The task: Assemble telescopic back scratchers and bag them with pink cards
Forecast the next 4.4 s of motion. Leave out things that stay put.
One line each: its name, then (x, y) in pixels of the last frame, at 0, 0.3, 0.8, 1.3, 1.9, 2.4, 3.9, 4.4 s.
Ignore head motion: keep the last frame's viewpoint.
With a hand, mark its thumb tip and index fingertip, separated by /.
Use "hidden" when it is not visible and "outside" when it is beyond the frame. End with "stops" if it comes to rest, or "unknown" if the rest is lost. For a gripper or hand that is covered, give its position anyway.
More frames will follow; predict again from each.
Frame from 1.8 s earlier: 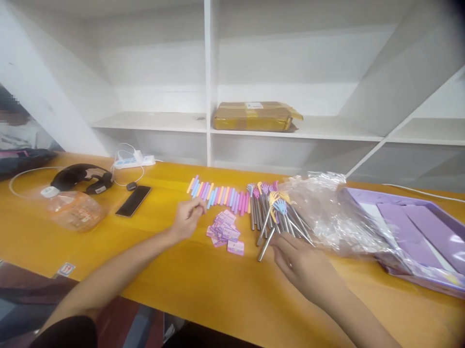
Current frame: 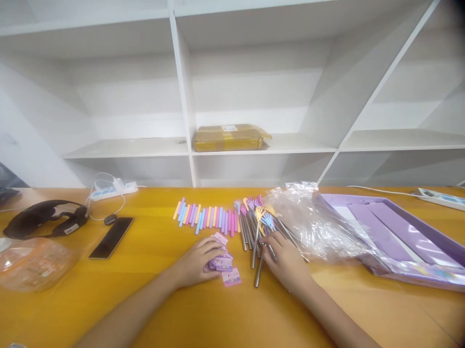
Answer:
left hand: (221, 275)/(227, 255) (221, 272)/(225, 261) (219, 270)/(225, 257) (219, 271)/(226, 255) (212, 263)/(220, 246) (214, 259)/(218, 243) (214, 257)/(216, 258) (213, 257)/(217, 253)

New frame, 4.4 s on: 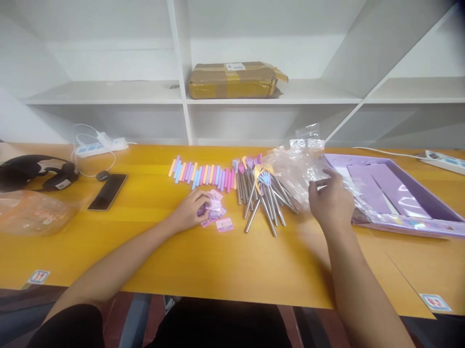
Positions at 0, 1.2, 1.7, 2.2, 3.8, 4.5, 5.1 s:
yellow handle sleeve: (172, 168) (172, 168) (172, 168) (170, 168) (200, 202) (205, 224) (205, 222)
telescopic back scratcher with yellow claw: (253, 190) (253, 190) (253, 190) (253, 190) hidden (256, 218) (255, 218)
clear plastic bag: (317, 171) (330, 179) (334, 179) (346, 182) stops
left hand: (206, 210)/(210, 207) (224, 209)/(228, 207) (241, 201)/(246, 196) (171, 166)/(172, 164) (198, 204)/(205, 200) (202, 227)/(211, 222) (202, 227)/(211, 220)
right hand: (311, 183)/(322, 170) (318, 184)/(316, 168) (324, 183)/(330, 162) (259, 203)/(246, 202) unknown

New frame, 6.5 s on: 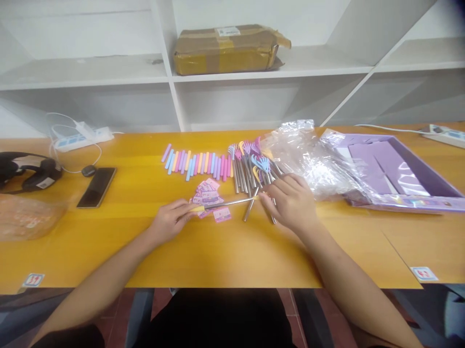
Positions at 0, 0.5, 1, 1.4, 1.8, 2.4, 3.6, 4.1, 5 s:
yellow handle sleeve: (192, 211) (190, 210) (190, 218) (194, 222) (199, 226) (199, 202) (49, 123) (55, 117) (36, 117)
telescopic back scratcher with yellow claw: (248, 199) (234, 208) (232, 217) (231, 223) (230, 226) (237, 200) (247, 101) (254, 98) (237, 96)
left hand: (194, 213)/(201, 207) (192, 214)/(197, 208) (188, 224)/(195, 209) (193, 229)/(200, 216) (198, 235)/(206, 224) (207, 208)/(206, 198) (101, 125)/(108, 124) (95, 122)/(90, 127) (83, 125)/(69, 129)
right hand: (257, 194)/(263, 198) (250, 212)/(255, 210) (236, 219)/(244, 219) (231, 224)/(239, 224) (226, 228)/(236, 228) (231, 202)/(234, 202) (392, 79)/(383, 100) (409, 87)/(423, 80) (395, 86)/(374, 82)

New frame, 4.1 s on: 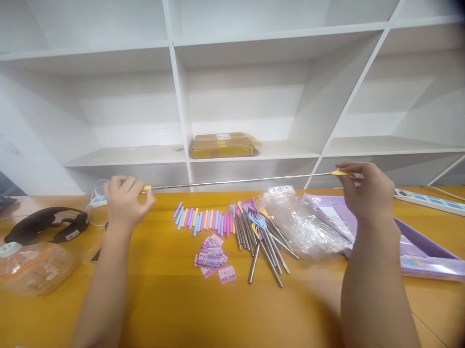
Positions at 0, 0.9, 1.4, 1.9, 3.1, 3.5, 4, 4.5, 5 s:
yellow handle sleeve: (132, 189) (123, 188) (127, 189) (186, 205) (179, 205) (159, 194) (118, 187) (129, 185) (132, 184)
telescopic back scratcher with yellow claw: (243, 180) (234, 178) (232, 179) (229, 206) (228, 213) (223, 196) (228, 183) (229, 179) (234, 176)
left hand: (150, 190)/(147, 193) (141, 192)/(136, 194) (147, 190)/(146, 193) (205, 206)/(204, 212) (196, 210)/(202, 214) (178, 196)/(183, 197) (139, 188)/(139, 191) (145, 187)/(147, 188) (148, 185)/(150, 185)
right hand: (338, 175)/(342, 173) (330, 174)/(318, 171) (322, 177)/(309, 175) (235, 209)/(226, 208) (233, 215)/(222, 214) (259, 195)/(248, 196) (317, 179)/(306, 179) (317, 177)/(309, 174) (327, 174)/(319, 172)

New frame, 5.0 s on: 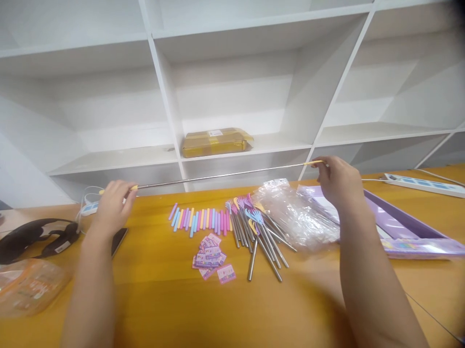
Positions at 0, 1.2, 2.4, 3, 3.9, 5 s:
yellow handle sleeve: (118, 190) (118, 196) (173, 219) (171, 218) (140, 202) (115, 194)
telescopic back scratcher with yellow claw: (226, 174) (224, 180) (228, 217) (225, 222) (215, 203) (234, 177)
left hand: (136, 190)/(138, 190) (131, 196)/(138, 193) (195, 221)/(208, 214) (194, 223)/(204, 223) (164, 207)/(171, 210) (135, 195)/(139, 197)
right hand: (319, 165)/(312, 163) (317, 176)/(302, 171) (239, 214)/(225, 214) (233, 221)/(226, 226) (257, 203)/(242, 204) (328, 169)/(318, 164)

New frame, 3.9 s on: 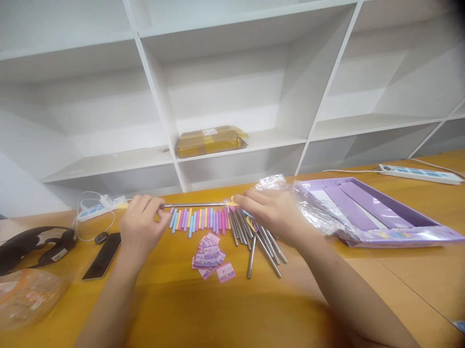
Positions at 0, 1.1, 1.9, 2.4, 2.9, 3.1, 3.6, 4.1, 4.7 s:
yellow handle sleeve: (134, 206) (108, 199) (109, 198) (113, 198) (115, 197) (117, 197) (171, 207) (177, 221) (180, 217)
telescopic back scratcher with yellow claw: (210, 204) (228, 177) (225, 177) (228, 176) (226, 176) (228, 176) (227, 190) (224, 207) (227, 212)
left hand: (159, 210)/(166, 213) (129, 199)/(133, 201) (128, 198)/(126, 202) (123, 199)/(129, 198) (127, 197)/(134, 194) (129, 198)/(137, 194) (177, 208)/(187, 198) (190, 220)/(205, 210) (194, 220)/(207, 213)
right hand: (252, 201)/(237, 203) (321, 164)/(312, 160) (316, 164)/(314, 155) (317, 165)/(313, 157) (317, 162)/(309, 159) (319, 163)/(311, 159) (269, 183)/(262, 180) (253, 209)/(244, 203) (242, 219)/(236, 217)

